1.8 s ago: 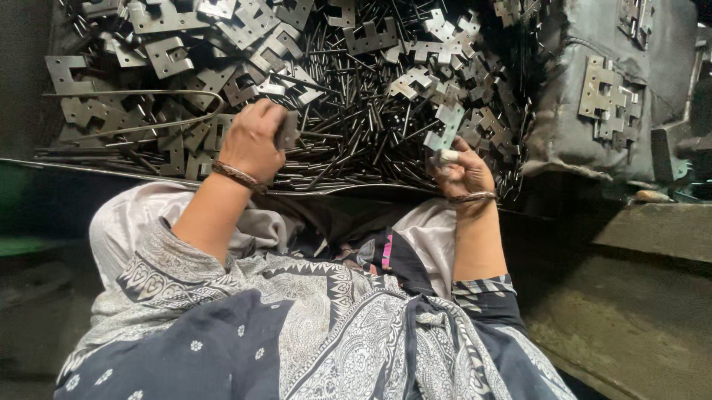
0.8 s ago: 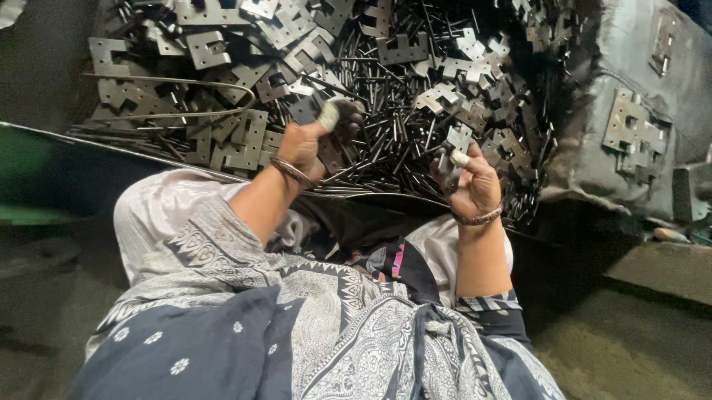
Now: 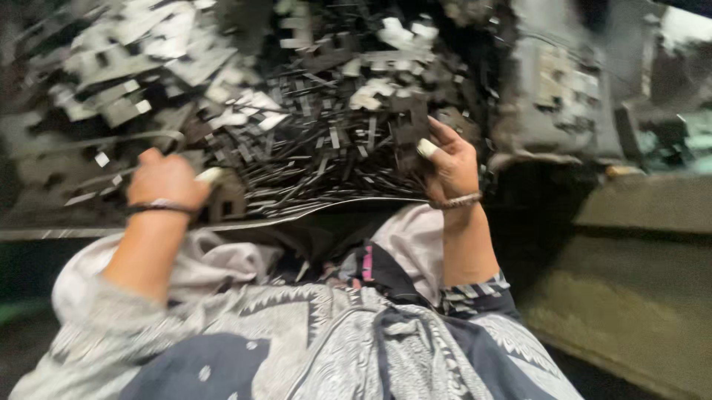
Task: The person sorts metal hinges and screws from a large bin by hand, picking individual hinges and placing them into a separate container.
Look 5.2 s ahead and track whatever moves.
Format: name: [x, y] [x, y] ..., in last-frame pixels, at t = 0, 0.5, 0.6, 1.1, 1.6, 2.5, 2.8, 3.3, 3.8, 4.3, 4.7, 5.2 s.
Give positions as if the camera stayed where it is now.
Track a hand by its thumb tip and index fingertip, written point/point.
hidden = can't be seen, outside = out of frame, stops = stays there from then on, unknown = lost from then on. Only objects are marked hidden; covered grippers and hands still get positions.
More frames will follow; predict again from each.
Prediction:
steel hinge leaf: [416, 131] [592, 82] [572, 95] [574, 108] hidden hidden hidden hidden hidden hidden hidden hidden
steel hinge leaf: [405, 133] [589, 78] [568, 95] [569, 107] hidden hidden hidden hidden hidden hidden hidden hidden
steel hinge leaf: hidden hidden hidden [436, 162] [440, 150] [436, 150] [431, 150] [412, 138] [328, 159] [575, 68] hidden hidden
steel hinge leaf: hidden [218, 204] [218, 204] [255, 173] [287, 164] [248, 135] [252, 146] [214, 126] [319, 159] [571, 65] hidden hidden
steel hinge leaf: hidden hidden hidden hidden hidden hidden hidden hidden [206, 196] [247, 202] [258, 194] [271, 172]
left hand: [215, 181]/[180, 175] [183, 175]/[172, 166] [173, 168]/[165, 164] [254, 182]/[250, 148] [266, 156]/[276, 147] [245, 151]/[251, 137] [247, 159]/[250, 162] [233, 109]/[239, 106] [321, 178]/[318, 160] [241, 210]/[246, 180] [238, 202]/[249, 183] [256, 176]/[248, 143]
right hand: [423, 147]/[423, 118] [588, 103]/[602, 78] [577, 104]/[582, 85] [428, 148]/[440, 118] [432, 150]/[455, 130] [448, 132]/[437, 109] [433, 135]/[425, 114] [406, 151]/[405, 118] [341, 179]/[333, 149] [562, 105]/[585, 67] [528, 111]/[548, 68] [542, 98]/[559, 55]

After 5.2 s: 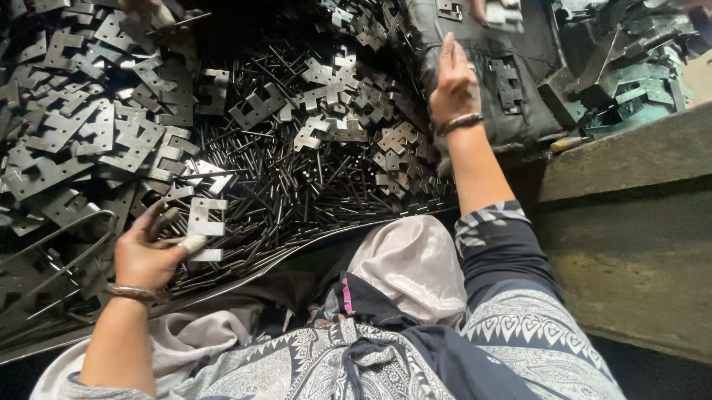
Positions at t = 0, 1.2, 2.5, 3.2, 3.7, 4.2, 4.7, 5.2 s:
steel hinge leaf: [206, 228] [249, 191] [328, 153] [502, 76] [502, 76] hidden hidden hidden
steel hinge leaf: hidden [345, 151] [335, 156] [508, 75] [508, 75] hidden hidden hidden
steel hinge leaf: hidden hidden hidden hidden [168, 227] [70, 209] [192, 215] [241, 229]
steel hinge leaf: hidden hidden hidden hidden [392, 143] [310, 164] [326, 144] [273, 215]
left hand: [194, 236]/[176, 206] [238, 191]/[242, 178] [217, 231]/[183, 212] [224, 241]/[189, 207] [198, 222]/[185, 214] [123, 209]/[102, 167] [186, 221]/[187, 208] [247, 204]/[267, 195]
right hand: [454, 76]/[452, 33] [362, 157]/[353, 144] [353, 158]/[343, 140] [395, 122]/[397, 98] [405, 148]/[404, 128] [337, 169]/[334, 148] [355, 152]/[350, 144] [304, 211]/[286, 212]

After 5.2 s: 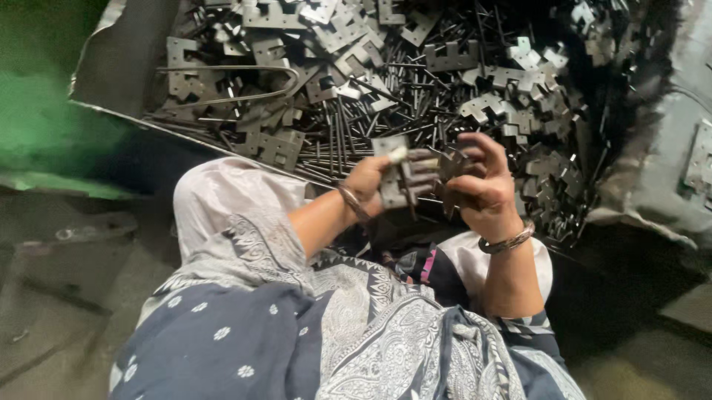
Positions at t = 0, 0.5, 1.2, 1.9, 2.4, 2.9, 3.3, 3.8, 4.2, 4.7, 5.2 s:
steel hinge leaf: [393, 171] [437, 138] outside outside hidden hidden hidden hidden hidden hidden hidden
steel hinge leaf: [451, 178] [451, 140] outside outside hidden hidden hidden hidden hidden hidden hidden
steel hinge leaf: hidden hidden hidden [336, 119] [324, 86] [348, 157] [362, 151] [353, 141] [424, 149] outside outside
steel hinge leaf: hidden hidden [455, 167] [457, 166] [477, 165] [477, 162] [495, 161] [465, 149] [437, 153] outside outside
left hand: [396, 153]/[417, 155] [386, 177]/[378, 140] [302, 169]/[286, 129] [344, 130]/[348, 113] [350, 128]/[357, 72] [338, 154]/[338, 154] [353, 152]/[361, 148] [366, 131]/[371, 129] [411, 168]/[414, 146] [333, 110]/[335, 94] [353, 141]/[353, 128]
right hand: [454, 188]/[444, 180] [454, 170]/[461, 138] outside [467, 169]/[482, 135] [487, 161]/[499, 150] [487, 160]/[499, 148] [504, 161]/[507, 151] [463, 170]/[476, 134] [444, 172]/[446, 140] outside [474, 156]/[484, 132]

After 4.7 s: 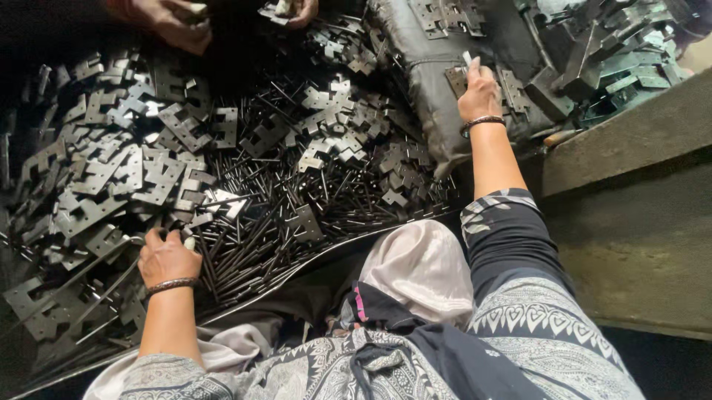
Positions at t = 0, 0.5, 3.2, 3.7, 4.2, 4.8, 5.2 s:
steel hinge leaf: [467, 62] [445, 77] hidden hidden hidden hidden hidden
steel hinge leaf: [471, 63] [454, 77] hidden hidden hidden hidden hidden
left hand: [186, 249]/[178, 235] [211, 268]/[203, 257] unknown
right hand: [474, 85]/[480, 52] [317, 203]/[309, 182] [290, 150]/[284, 146] [265, 183]/[262, 173] [408, 272]/[408, 265] [317, 238]/[314, 222] [276, 208]/[263, 195]

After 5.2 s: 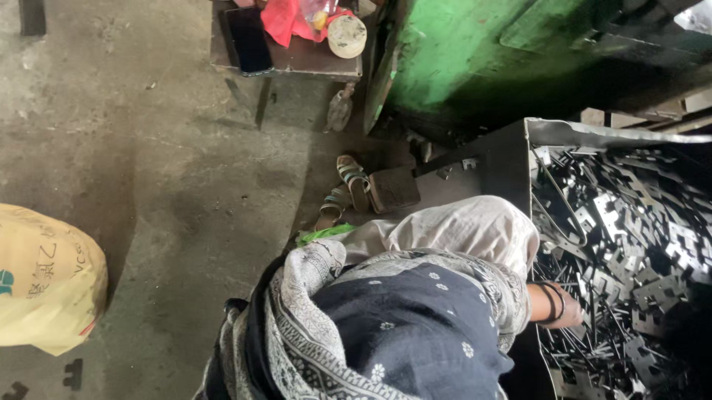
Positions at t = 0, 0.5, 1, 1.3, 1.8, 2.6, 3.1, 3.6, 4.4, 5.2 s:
steel hinge leaf: hidden hidden hidden hidden [554, 241] [544, 244] [577, 210] [581, 251] outside outside
steel hinge leaf: hidden hidden hidden hidden [557, 299] [613, 318] [658, 353] [589, 270] outside outside
left hand: [533, 306]/[551, 306] [550, 293]/[567, 293] [561, 285]/[585, 291] [552, 255]/[566, 257] [533, 235]/[546, 236] [526, 237]/[528, 236] [576, 223]/[574, 227] [597, 259]/[596, 268] [500, 184]/[512, 165] [574, 236]/[589, 233]
right hand: [530, 320]/[539, 306] [557, 326]/[568, 314] unknown

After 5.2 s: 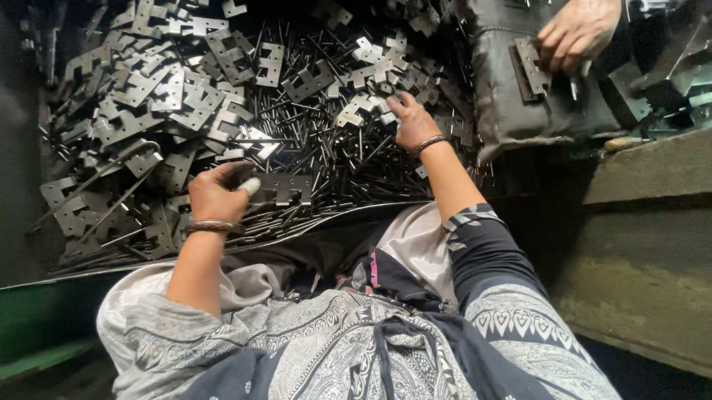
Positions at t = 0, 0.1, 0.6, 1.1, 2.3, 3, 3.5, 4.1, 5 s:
steel hinge leaf: [236, 178] [230, 185] [124, 162] [222, 137] [268, 179] [544, 45] [538, 73] [538, 73] hidden
steel hinge leaf: [389, 109] [384, 113] [367, 89] [346, 131] [271, 169] [547, 46] [542, 72] [542, 72] hidden
steel hinge leaf: [285, 189] [285, 189] [285, 189] [285, 189] [285, 189] [289, 186] [226, 147] [292, 167] [254, 141]
steel hinge leaf: hidden hidden hidden [331, 130] [331, 130] [331, 130] [336, 135] [383, 121] [397, 123]
left hand: [254, 181]/[251, 164] [246, 185]/[241, 168] [165, 178]/[141, 147] [236, 145]/[231, 136] [271, 166]/[286, 151] [275, 200]/[272, 174] [254, 162]/[245, 149] [280, 168]/[280, 167] [267, 147]/[269, 142]
right hand: [404, 125]/[389, 97] [399, 131]/[381, 105] [394, 112]/[379, 91] [360, 119]/[354, 113] [307, 181]/[297, 140] [542, 76]/[560, 39] [355, 139]/[353, 120] [398, 124]/[406, 111] [403, 119]/[402, 100]

